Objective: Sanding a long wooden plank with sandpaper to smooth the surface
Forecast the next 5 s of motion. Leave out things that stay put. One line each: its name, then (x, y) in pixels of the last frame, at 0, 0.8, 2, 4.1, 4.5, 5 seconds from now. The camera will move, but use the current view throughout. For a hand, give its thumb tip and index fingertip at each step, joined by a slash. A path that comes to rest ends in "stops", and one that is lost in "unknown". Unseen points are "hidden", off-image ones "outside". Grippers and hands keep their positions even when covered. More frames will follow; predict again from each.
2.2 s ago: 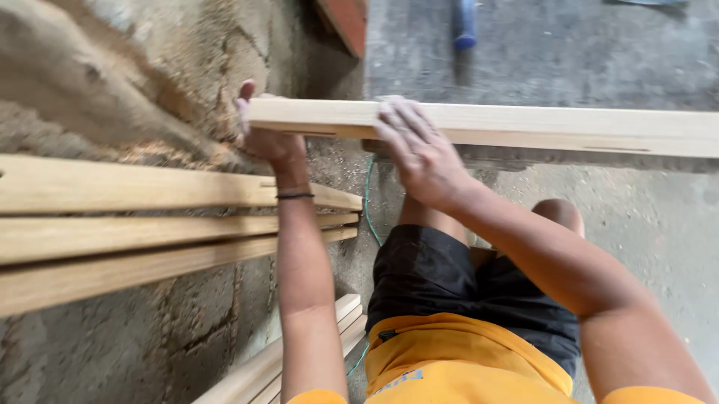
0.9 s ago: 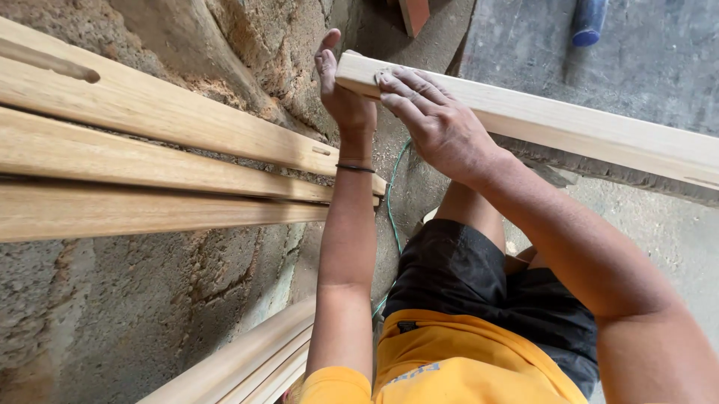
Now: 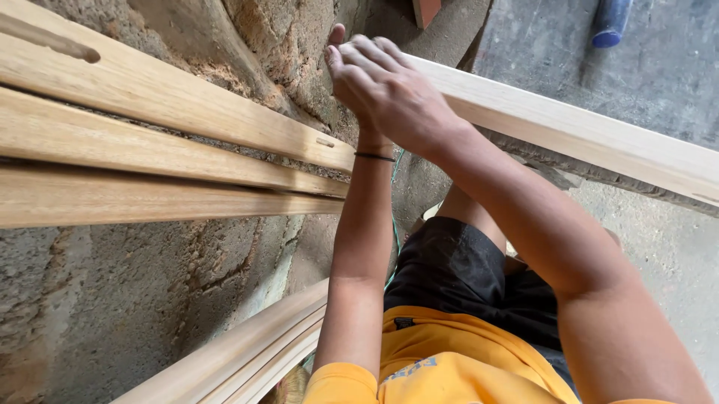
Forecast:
long pale wooden plank: (562, 131) (560, 124) (585, 135) (626, 151) (715, 184) (663, 168)
small folded piece of sandpaper: hidden hidden (364, 34) (427, 59) (680, 145) outside
left hand: (327, 53)/(338, 31) (331, 51)/(338, 30) (357, 63)/(339, 42) (344, 50)/(340, 28) (340, 48)/(340, 29) (328, 41)/(329, 26)
right hand: (350, 83)/(336, 63) (351, 87)/(339, 79) (338, 75)/(338, 65) (431, 108)/(410, 76) (651, 182)/(638, 156) outside

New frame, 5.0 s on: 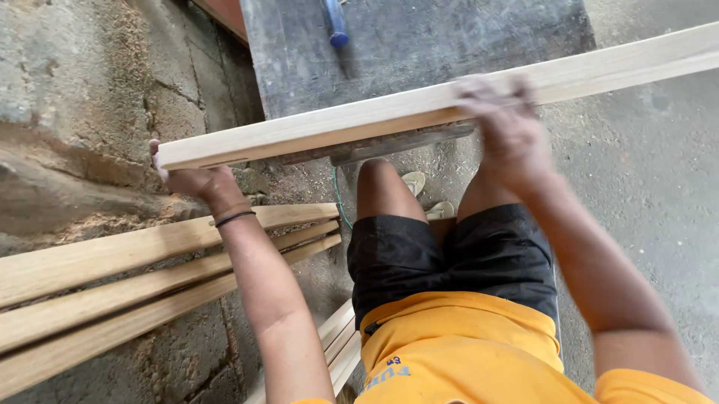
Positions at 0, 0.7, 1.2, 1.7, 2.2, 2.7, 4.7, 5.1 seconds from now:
long pale wooden plank: (438, 104) (447, 103) (418, 92) (433, 82) stops
small folded piece of sandpaper: (472, 90) (543, 65) (535, 30) (330, 97) (518, 37) outside (474, 51) (543, 42)
left hand: (156, 153)/(153, 141) (104, 204)/(118, 190) (123, 217)/(131, 188) (270, 91)/(255, 80) (294, 81)/(289, 83) (294, 84)/(287, 81) (287, 88)/(279, 79) (287, 85)/(281, 79)
right hand: (481, 114)/(454, 105) (535, 113)/(511, 93) (525, 61)/(512, 52) (343, 134)/(326, 117) (523, 71)/(502, 51) (584, 34)/(570, 5) (489, 86)/(478, 60) (522, 73)/(526, 44)

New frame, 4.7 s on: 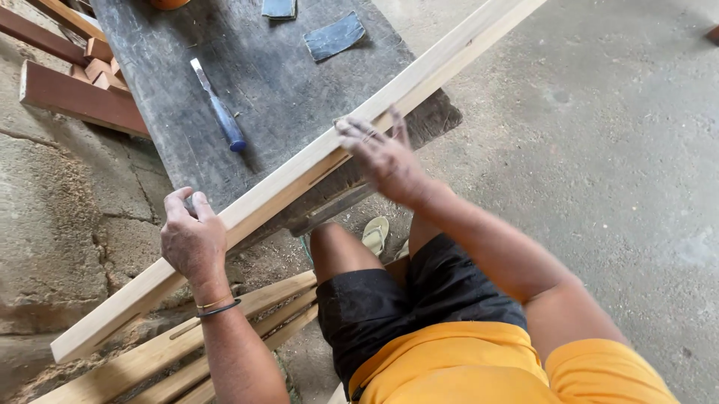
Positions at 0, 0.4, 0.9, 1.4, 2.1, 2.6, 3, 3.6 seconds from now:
long pale wooden plank: (320, 155) (322, 157) (322, 155) (331, 152) (328, 148) (337, 138) (344, 132) (348, 130)
small folded piece of sandpaper: (344, 125) (392, 104) (428, 77) (492, 8) (428, 58) (487, 22) hidden hidden
left hand: (196, 198)/(189, 192) (195, 197)/(190, 192) (199, 196)/(192, 192) (234, 184)/(222, 186) (421, 100)/(406, 80) (437, 91)/(425, 52) (443, 88)/(429, 55) (444, 87)/(431, 48)
right hand: (368, 145)/(349, 130) (389, 129)/(380, 109) (423, 105)/(410, 90) (490, 23)/(482, 23) (429, 86)/(419, 72) (509, 42)/(501, 14) outside outside

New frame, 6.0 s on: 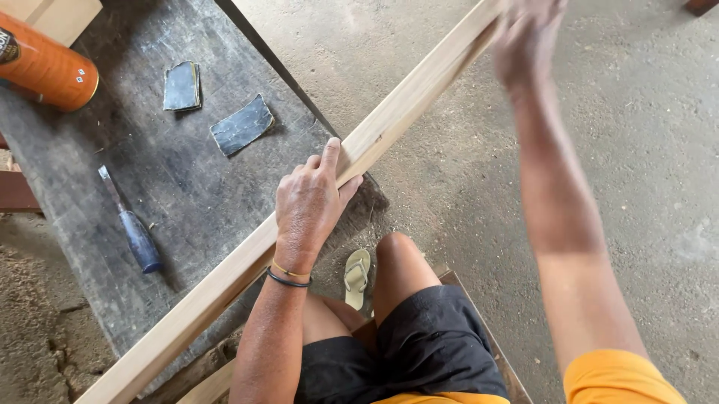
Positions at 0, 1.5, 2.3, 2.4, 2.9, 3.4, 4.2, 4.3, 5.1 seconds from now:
long pale wooden plank: (264, 244) (248, 261) (226, 288) (229, 289) (256, 297) (276, 290) (312, 252) (312, 250) (256, 281)
small folded piece of sandpaper: hidden (268, 215) (243, 240) (311, 178) (410, 169) (316, 250) (571, 48) (574, 38) (286, 224)
left hand: (360, 180)/(334, 142) (256, 289)/(212, 294) (208, 337)/(161, 343) (207, 338)/(161, 347) (217, 375)/(165, 357) (235, 365)/(182, 343) (240, 349)/(185, 342) (242, 349)/(187, 337) (235, 338)/(178, 317)
right hand: outside/(510, 7) (293, 243)/(267, 235) (278, 262)/(248, 264) (341, 199)/(310, 198) (414, 193)/(403, 178) (325, 274)/(308, 265) (569, 58)/(554, 57) (568, 46)/(560, 35) (284, 249)/(274, 234)

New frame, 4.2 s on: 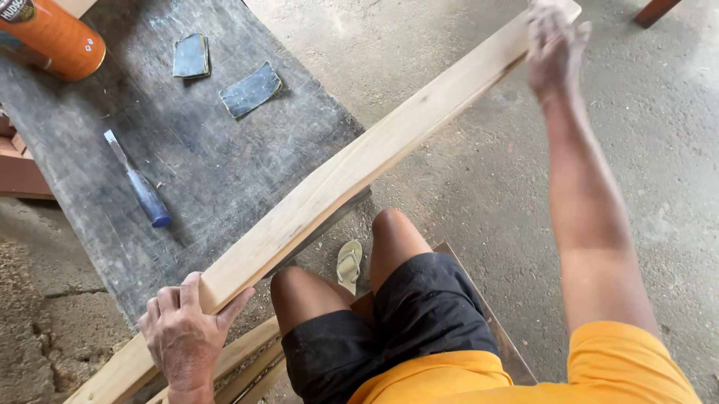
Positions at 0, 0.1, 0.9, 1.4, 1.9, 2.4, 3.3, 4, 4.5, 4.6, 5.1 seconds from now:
long pale wooden plank: (320, 193) (320, 193) (267, 222) (222, 270) (224, 272) (206, 267) (153, 299) (142, 303) (146, 300) (147, 298) (135, 305)
small folded piece of sandpaper: (541, 11) (544, 6) (297, 164) (333, 166) (173, 296) (235, 227) outside outside outside outside outside
left hand: (250, 291)/(195, 282) (251, 290)/(198, 278) (245, 280)/(189, 258) (74, 385)/(40, 369) (82, 366)/(44, 367) (31, 354)/outside (2, 397)/outside (17, 386)/(21, 364) (25, 383)/(29, 356) stops
right hand: (541, 20)/(528, 21) (539, 12)/(532, 4) (294, 190)/(285, 175) (346, 179)/(338, 176) (205, 316)/(173, 316) (249, 225)/(235, 223) outside outside (84, 357)/(34, 383) (35, 386)/outside outside

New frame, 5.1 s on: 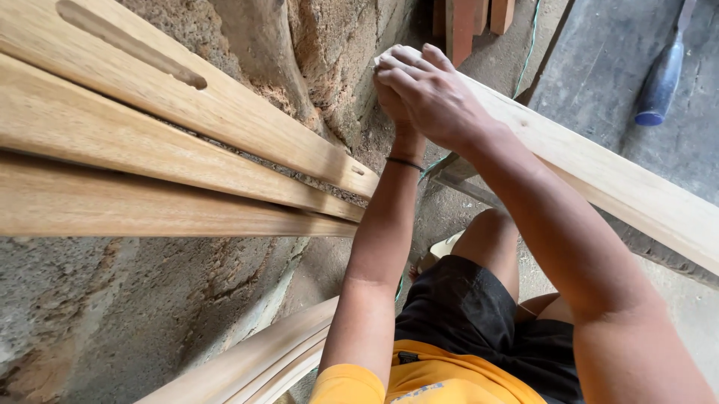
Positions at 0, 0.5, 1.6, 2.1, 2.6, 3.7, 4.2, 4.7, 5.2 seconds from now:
long pale wooden plank: (590, 172) (590, 172) (621, 185) (653, 199) outside (688, 219) (704, 231) (681, 218) (620, 189)
small folded piece of sandpaper: (385, 59) (379, 58) (480, 93) (552, 117) (667, 171) outside (608, 174) outside (478, 105)
left hand: (379, 72)/(404, 61) (382, 68)/(406, 60) (390, 68)/(387, 63) (388, 70)/(394, 64) (382, 73)/(394, 69) (376, 65)/(394, 64) (367, 64)/(377, 73) (359, 78)/(377, 55) (384, 67)/(380, 62)
right hand: (395, 89)/(378, 85) (396, 89)/(373, 75) (499, 132)/(469, 102) (539, 155)/(527, 127) (651, 191)/(637, 181) outside/(717, 240) (608, 211)/(601, 179) outside (484, 149)/(462, 113)

